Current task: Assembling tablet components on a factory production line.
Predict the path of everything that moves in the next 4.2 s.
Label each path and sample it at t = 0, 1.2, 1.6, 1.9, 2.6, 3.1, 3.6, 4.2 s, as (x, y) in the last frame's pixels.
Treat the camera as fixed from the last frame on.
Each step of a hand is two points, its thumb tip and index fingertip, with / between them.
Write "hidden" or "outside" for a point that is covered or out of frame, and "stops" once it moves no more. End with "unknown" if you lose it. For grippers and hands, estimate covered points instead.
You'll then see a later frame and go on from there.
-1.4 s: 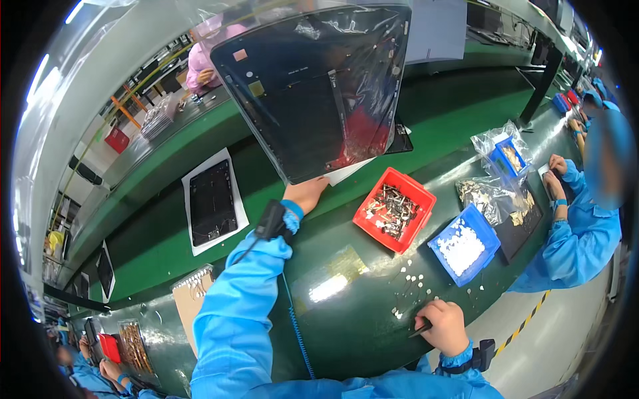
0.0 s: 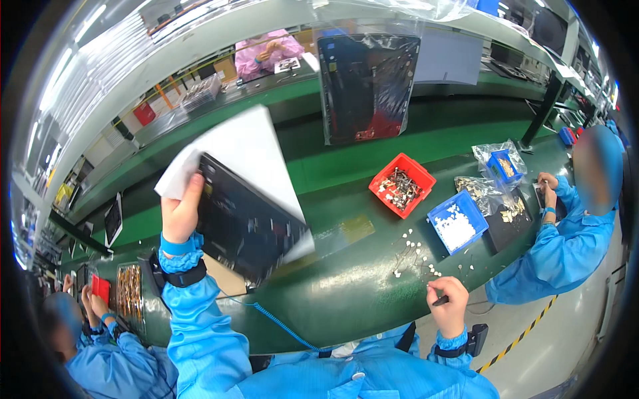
black tablet housing on white sheet: (248, 217) (320, 314) (321, 311) (326, 309) (339, 300) (336, 299) stops
black tweezers: (440, 300) (358, 337) (358, 332) (420, 251) (386, 182) (409, 184) (375, 243) (377, 240)
left hand: (198, 177)/(195, 156) (308, 282)/(307, 281) (305, 281)/(305, 280) (294, 286)/(296, 285) (312, 293)/(303, 292) (322, 277)/(318, 275) (323, 279)/(321, 266) (322, 283)/(322, 270)
right hand: (430, 290)/(433, 285) (356, 341)/(356, 335) (354, 339)/(360, 330) (403, 256)/(409, 252) (390, 187)/(392, 182) (401, 192)/(405, 192) (370, 250)/(377, 249) (364, 246)/(371, 246)

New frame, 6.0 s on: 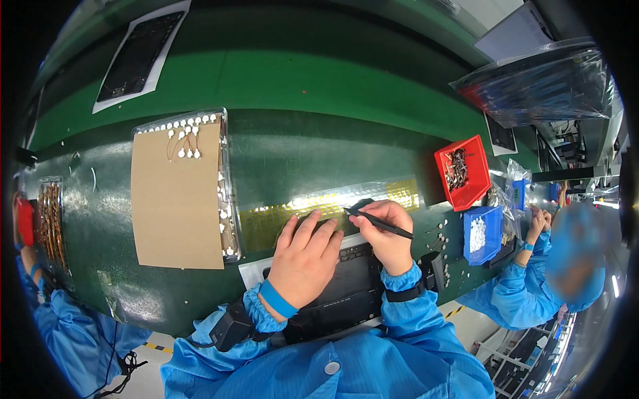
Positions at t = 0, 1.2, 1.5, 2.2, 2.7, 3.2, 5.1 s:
black tablet housing on white sheet: (334, 291) (337, 294) (337, 294) (335, 286) (330, 277) (318, 196) (242, 55)
black tweezers: (379, 222) (392, 256) (393, 257) (392, 256) (446, 280) (464, 287) (444, 283)
right hand: (358, 220)/(367, 216) (374, 255)/(381, 250) (372, 254)/(379, 250) (368, 253)/(375, 251) (435, 273)/(443, 272) (458, 278)/(466, 281) (426, 276)/(427, 274)

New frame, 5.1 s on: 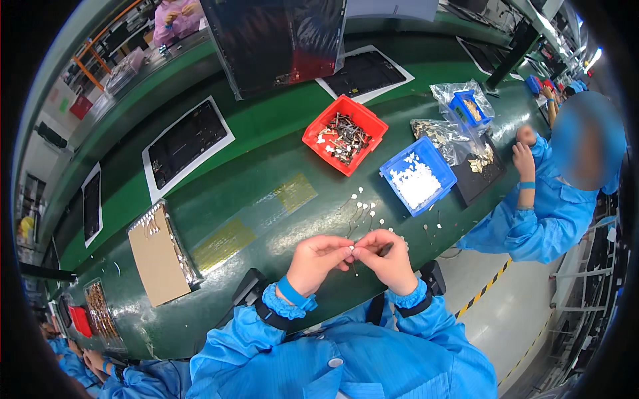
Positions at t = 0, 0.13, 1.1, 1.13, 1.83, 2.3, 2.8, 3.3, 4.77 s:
black tablet housing on white sheet: (364, 73) (364, 73) (364, 73) (364, 73) (364, 73) (364, 73) (337, 88) (326, 88) (135, 163)
black tweezers: (384, 250) (381, 261) (427, 192) (420, 196) (357, 265) (342, 281) hidden hidden hidden
small wired component with white tab: (352, 253) (352, 252) (362, 229) (360, 227) (344, 243) hidden hidden hidden hidden
left hand: (349, 252)/(354, 243) (349, 250)/(354, 243) (355, 233)/(359, 228) (353, 233)/(357, 227) (336, 238)/(339, 236) (272, 132)/(276, 127) (307, 112)/(308, 111) (305, 110)/(304, 110) (99, 156)/(94, 145)
right hand: (355, 251)/(357, 248) (357, 254)/(358, 250) (423, 195)/(422, 188) (416, 198)/(415, 192) (339, 250)/(339, 247) (326, 265)/(327, 262) (309, 254)/(309, 248) (246, 207)/(246, 200) (329, 195)/(331, 185)

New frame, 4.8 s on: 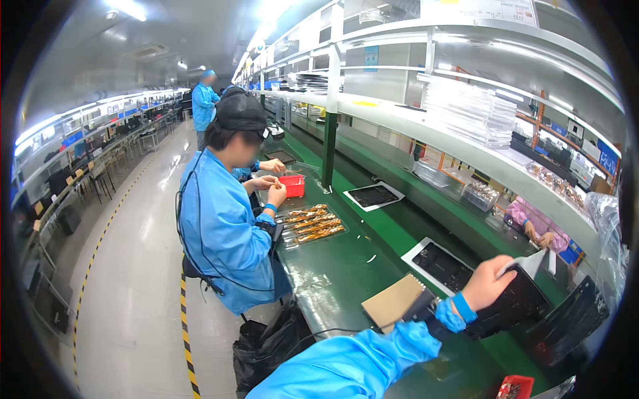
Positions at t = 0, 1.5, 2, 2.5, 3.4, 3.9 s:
black tablet housing on white sheet: (507, 302) outside (431, 398) outside outside outside
left hand: (507, 274)/(509, 264) outside/(440, 393) (432, 395)/(436, 391) (427, 398)/(425, 396) (427, 392)/(430, 389) (426, 392)/(429, 390)

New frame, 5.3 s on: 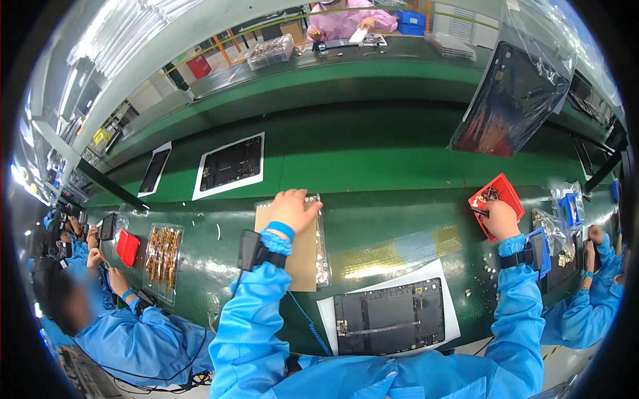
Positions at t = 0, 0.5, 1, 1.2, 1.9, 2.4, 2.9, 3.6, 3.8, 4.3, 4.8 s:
black tweezers: (480, 211) (481, 211) (494, 200) (479, 209) (499, 234) (458, 270) (451, 269) (463, 262) (439, 255) (431, 259) (430, 260)
left hand: (314, 204)/(305, 194) (310, 230)/(302, 215) (304, 247)/(297, 226) (332, 271)/(329, 247) (405, 286)/(408, 279) (406, 285)/(408, 278) (407, 285)/(410, 278) (396, 285)/(397, 270) stops
right hand: (485, 218)/(486, 212) (486, 220)/(488, 213) (499, 211)/(497, 202) (485, 220)/(482, 209) (483, 243)/(488, 241) (442, 276)/(445, 275) (439, 276)/(444, 275) (445, 253)/(445, 262) (419, 255)/(423, 251) (412, 260)/(419, 256) (412, 261)/(420, 258)

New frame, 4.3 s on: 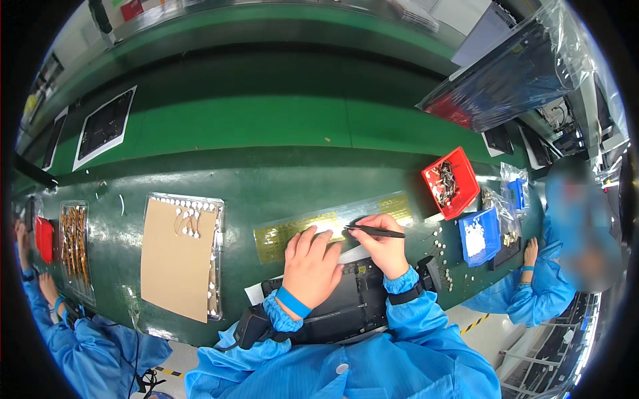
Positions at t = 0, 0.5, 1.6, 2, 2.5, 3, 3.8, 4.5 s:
black tablet housing on white sheet: (339, 301) (339, 301) (339, 301) (334, 307) (331, 308) (333, 307) (328, 305) (329, 198)
black tweezers: (375, 231) (376, 233) (390, 254) (382, 268) (381, 267) (379, 267) (373, 267) (418, 286)
right hand: (353, 233)/(361, 228) (354, 234)/(362, 231) (367, 253)/(376, 251) (358, 270)/(369, 266) unknown

